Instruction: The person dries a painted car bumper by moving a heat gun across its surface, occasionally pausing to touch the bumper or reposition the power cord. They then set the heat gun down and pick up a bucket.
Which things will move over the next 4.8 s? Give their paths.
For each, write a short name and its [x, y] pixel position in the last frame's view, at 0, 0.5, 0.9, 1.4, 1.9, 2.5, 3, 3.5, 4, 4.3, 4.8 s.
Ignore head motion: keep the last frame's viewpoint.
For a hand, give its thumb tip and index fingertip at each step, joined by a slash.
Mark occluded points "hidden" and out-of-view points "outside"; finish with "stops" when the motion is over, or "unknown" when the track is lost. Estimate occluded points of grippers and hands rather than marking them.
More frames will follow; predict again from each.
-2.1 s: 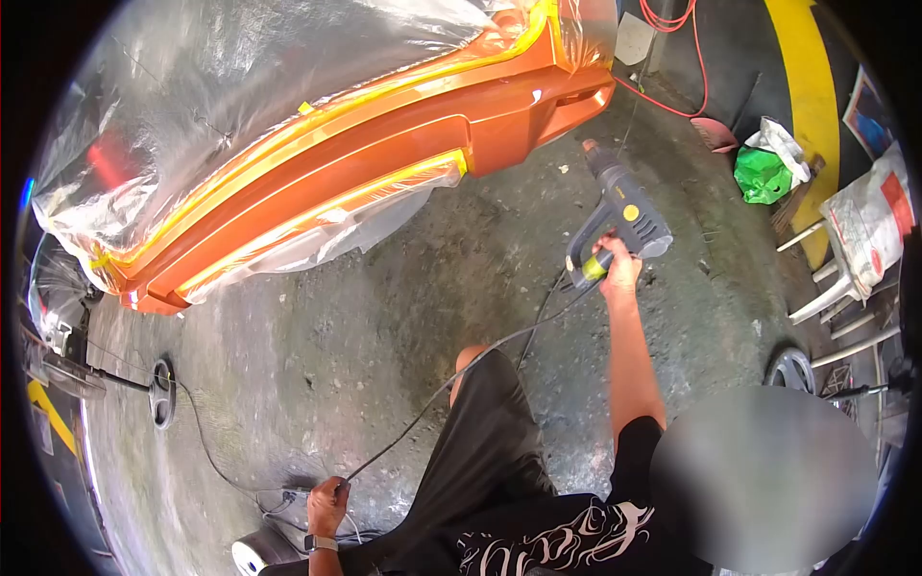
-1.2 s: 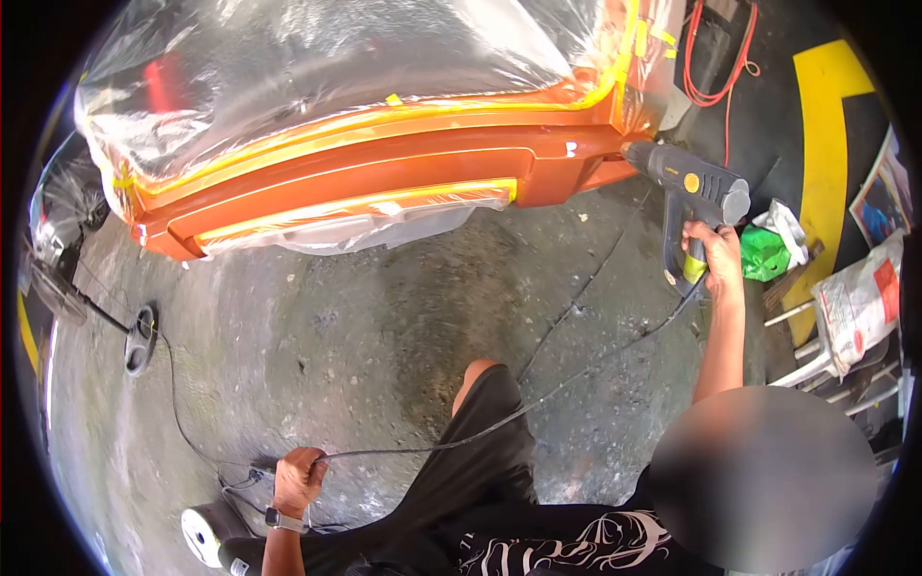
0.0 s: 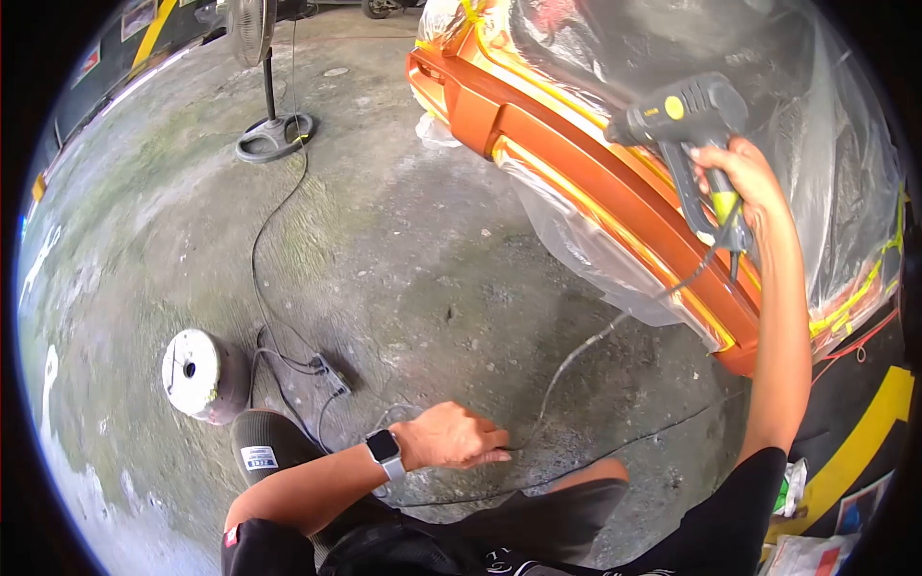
grey and yellow heat gun: [689, 121] [457, 2] outside [348, 28] [361, 140] [364, 146] [383, 165] [418, 203] [415, 217] [418, 214] [330, 250]
black heat gun power cord: [565, 363] [405, 261] [350, 221] [313, 209] [323, 264] [313, 267] [312, 276] [325, 295] [288, 298] [281, 312] [278, 317]
left hand: [504, 459]/[490, 442] [378, 407]/[377, 396] [327, 342]/[329, 339] [309, 305]/[314, 304] [318, 327]/[319, 322] [319, 327]/[315, 329] [322, 331]/[322, 331] [323, 334]/[321, 338] [290, 346]/[286, 346] stops
right hand: [693, 152]/[700, 154] [458, 20]/[469, 18] [382, 4]/[391, 5] [351, 43]/[369, 29] [365, 175]/[374, 143] [370, 171]/[371, 152] [388, 194]/[389, 174] [421, 233]/[424, 214] [408, 259]/[423, 233] [411, 259]/[423, 236] [325, 287]/[330, 265]

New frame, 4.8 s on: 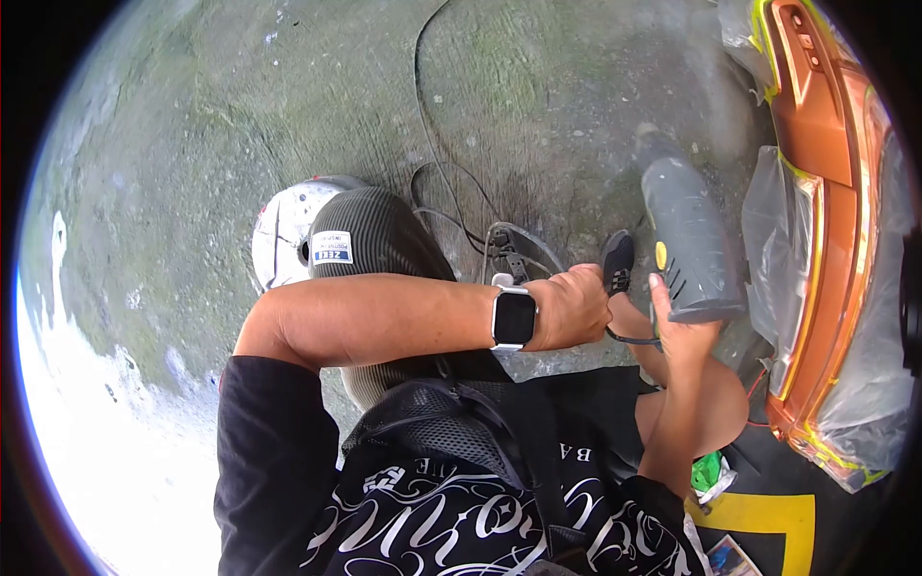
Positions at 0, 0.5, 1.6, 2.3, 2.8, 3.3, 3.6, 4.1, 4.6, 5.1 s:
grey and yellow heat gun: [687, 233] [642, 253] [607, 236] [612, 240] [615, 241] [862, 235] hidden hidden [882, 405] [802, 490]
black heat gun power cord: [545, 248] [536, 239] [543, 356] [536, 359] [541, 362] [645, 267] [680, 206] [707, 220] [726, 346] [692, 453]
left hand: [566, 319]/[557, 318] [541, 311]/[562, 296] [618, 258]/[630, 275] [609, 278]/[614, 290] [601, 285]/[613, 300] [567, 278]/[559, 275] [567, 287]/[559, 269] [582, 316]/[580, 300] [611, 353]/[610, 334] [642, 430]/[647, 418]
right hand: [660, 278]/[682, 260] [604, 322]/[624, 281] [598, 286]/[593, 286] [593, 299]/[595, 293] [601, 301]/[599, 292] [839, 280]/[837, 274] unknown

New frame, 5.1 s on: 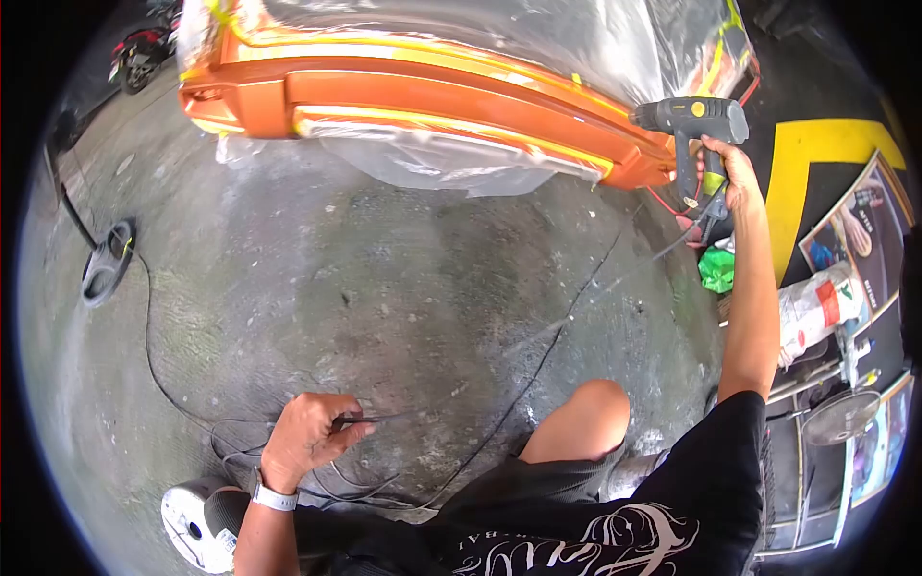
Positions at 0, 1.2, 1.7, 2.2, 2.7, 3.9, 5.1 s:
grey and yellow heat gun: [694, 121] [733, 207] [684, 230] [654, 248] [692, 238] [721, 182] outside
black heat gun power cord: [504, 353] [594, 348] [560, 341] [538, 343] [556, 350] [593, 342] [426, 281]
left hand: [369, 432]/[353, 420] [506, 390]/[503, 387] [498, 396]/[493, 392] [481, 408]/[476, 404] [488, 399]/[487, 396] [491, 380]/[488, 374] [404, 412]/[392, 404]
right hand: [703, 134]/[699, 146] [727, 217]/[726, 219] [674, 250]/[678, 245] [647, 267]/[647, 264] [682, 248]/[679, 250] [725, 200]/[721, 203] outside/[446, 2]

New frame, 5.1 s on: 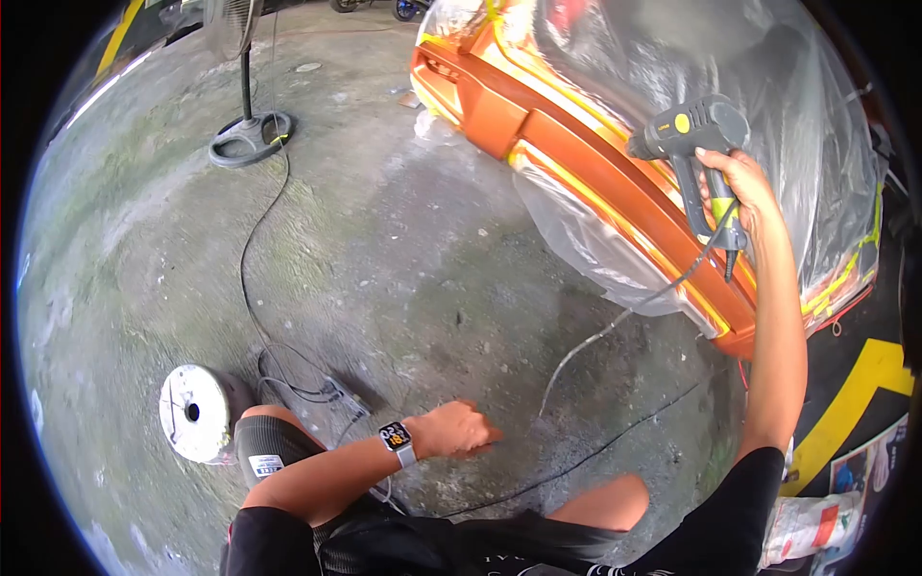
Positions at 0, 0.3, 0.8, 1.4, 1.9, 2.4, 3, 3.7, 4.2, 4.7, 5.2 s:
grey and yellow heat gun: [693, 135] [560, 37] outside [332, 71] [367, 132] [422, 191] [442, 218] [449, 196] [385, 129] [417, 162] [521, 225]
black heat gun power cord: [566, 360] [476, 297] [408, 250] [352, 252] [360, 281] [372, 324] [359, 335] [390, 324] [384, 291] [400, 314] [439, 372]
left hand: [485, 450]/[479, 438] [445, 440]/[439, 428] [401, 402]/[396, 392] [387, 380]/[380, 372] [388, 397]/[379, 389] [386, 403]/[378, 397] [375, 418]/[371, 421] [383, 390]/[380, 389] [393, 388]/[388, 384] [405, 405]/[401, 400] [412, 419]/[406, 411]
right hand: [697, 151]/[705, 158] [556, 47]/[577, 55] [414, 1]/[436, 2] [349, 82]/[365, 61] [379, 149]/[384, 133] [435, 221]/[436, 194] [453, 234]/[453, 221] [465, 247]/[468, 204] [402, 163]/[407, 135] [437, 211]/[438, 171] [536, 284]/[544, 242]

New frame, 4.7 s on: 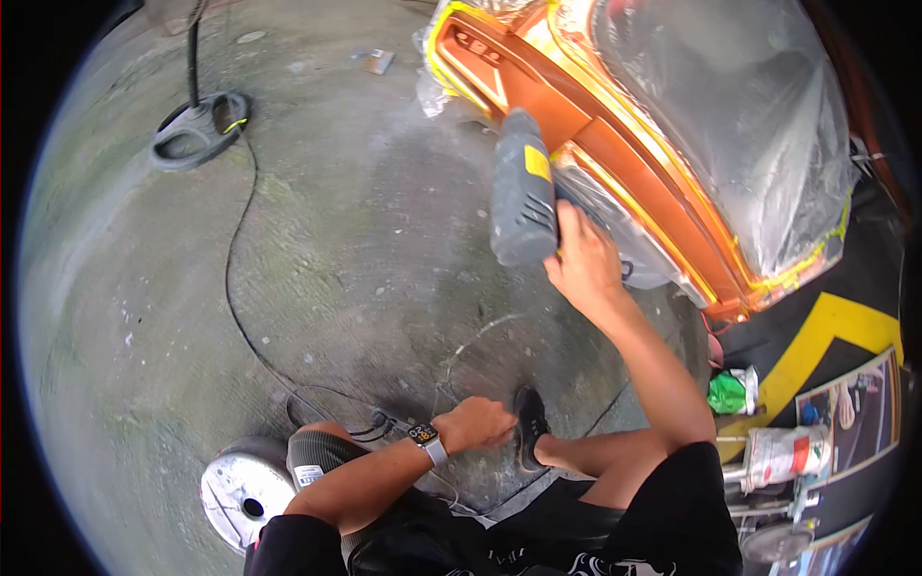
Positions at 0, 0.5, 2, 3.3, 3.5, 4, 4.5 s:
grey and yellow heat gun: [523, 190] [607, 252] [696, 356] [715, 367] [713, 368] [723, 376] [733, 376]
black heat gun power cord: [473, 340] [534, 394] [636, 434] [624, 428] [624, 424] [621, 422] [624, 412]
left hand: [506, 432]/[497, 427] [521, 444]/[511, 438] [604, 465]/[600, 461] [597, 462]/[599, 460] [596, 461]/[597, 459] [590, 458]/[589, 456] [591, 455]/[596, 454]
right hand: [548, 249]/[560, 210] [617, 305]/[633, 272] [681, 381]/[700, 370] [698, 383]/[711, 379] [700, 383]/[705, 377] [712, 381]/[713, 380] [723, 374]/[723, 374]

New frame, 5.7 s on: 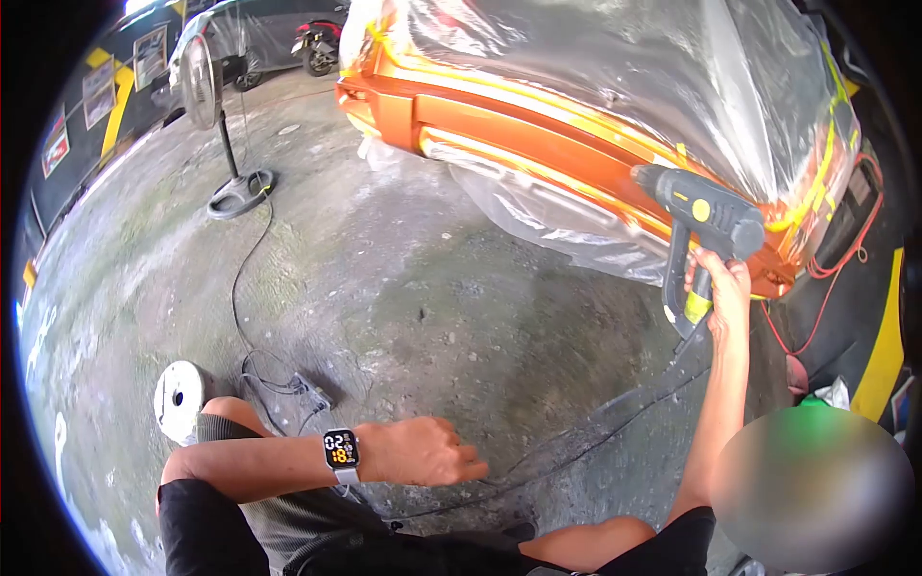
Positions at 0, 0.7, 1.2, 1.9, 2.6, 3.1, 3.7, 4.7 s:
grey and yellow heat gun: [700, 210] [377, 46] [289, 53] [281, 167] [338, 183] [351, 195] [396, 184] [702, 315]
black heat gun power cord: [576, 429] [360, 277] [303, 254] [291, 274] [309, 309] [311, 319] [354, 330] [538, 429]
left hand: [446, 464]/[466, 459] [333, 401]/[364, 387] [297, 357]/[311, 343] [291, 365]/[302, 358] [293, 372]/[306, 366] [305, 381]/[319, 372] [329, 418]/[351, 407] [420, 452]/[425, 443]
right hand: [698, 248]/[695, 254] [375, 59]/[396, 59] [285, 71]/[299, 57] [293, 178]/[291, 163] [348, 219]/[343, 186] [369, 230]/[359, 196] [418, 229]/[415, 193] [690, 365]/[713, 339]

